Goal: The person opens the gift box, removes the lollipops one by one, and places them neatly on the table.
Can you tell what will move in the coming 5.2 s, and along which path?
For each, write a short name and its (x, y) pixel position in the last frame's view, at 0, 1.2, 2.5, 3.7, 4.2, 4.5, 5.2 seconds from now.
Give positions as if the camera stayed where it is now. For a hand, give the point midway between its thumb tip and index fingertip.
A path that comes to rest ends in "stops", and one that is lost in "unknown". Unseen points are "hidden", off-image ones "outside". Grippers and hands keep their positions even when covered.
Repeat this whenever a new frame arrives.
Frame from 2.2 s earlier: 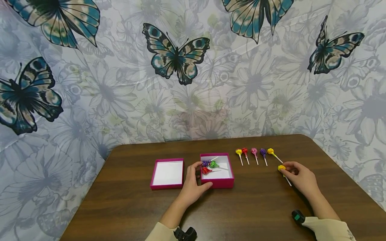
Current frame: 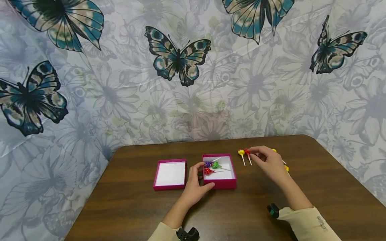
red lollipop: (209, 171) (209, 171) (207, 172) (207, 171) (206, 167) (208, 158) (227, 157)
right hand: (250, 154) (212, 164) (207, 173) (206, 173) (206, 169) (208, 160) (226, 158)

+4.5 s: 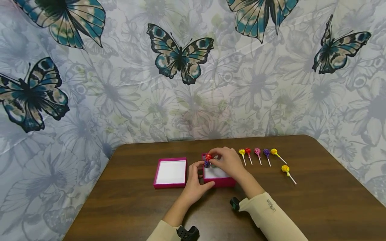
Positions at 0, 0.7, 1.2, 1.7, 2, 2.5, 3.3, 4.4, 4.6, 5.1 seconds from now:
red lollipop: (209, 157) (228, 156) (250, 151) (259, 152) (265, 154) (267, 161) (269, 168) stops
right hand: (209, 159) (227, 157) (250, 153) (261, 152) (264, 154) (267, 162) (268, 169) (269, 165) (269, 163) (261, 158)

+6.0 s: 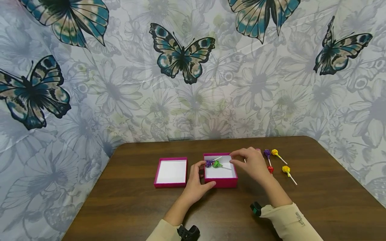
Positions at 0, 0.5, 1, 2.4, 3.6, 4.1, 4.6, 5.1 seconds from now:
purple lollipop: (209, 163) (209, 163) (209, 163) (208, 167) (212, 157) (225, 153) (241, 152) (251, 151)
right hand: (231, 160) (220, 162) (211, 161) (207, 165) (212, 156) (226, 152) (242, 151) (253, 150)

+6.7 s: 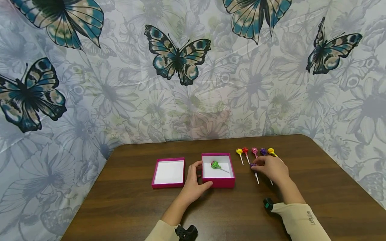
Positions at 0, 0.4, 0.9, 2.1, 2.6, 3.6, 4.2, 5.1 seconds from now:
right hand: (253, 167) (253, 167) (253, 164) (244, 153) (227, 157) (215, 159) (214, 163) (212, 168)

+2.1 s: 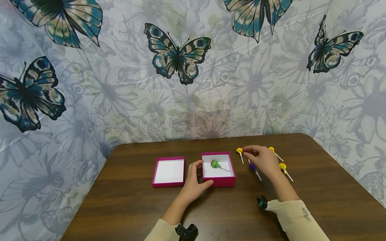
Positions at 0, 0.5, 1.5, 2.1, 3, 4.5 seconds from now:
green lollipop: (216, 165) (216, 165) (216, 165) (214, 164) (213, 166) (211, 159)
right hand: (245, 153) (228, 156) (216, 159) (214, 162) (212, 168) (211, 159)

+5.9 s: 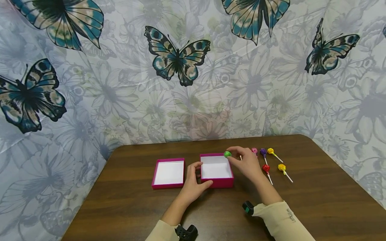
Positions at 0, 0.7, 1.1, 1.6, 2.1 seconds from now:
green lollipop: (228, 155) (244, 158) (242, 164) (242, 167) (241, 168)
right hand: (228, 154) (244, 157) (243, 163) (242, 167) (242, 167)

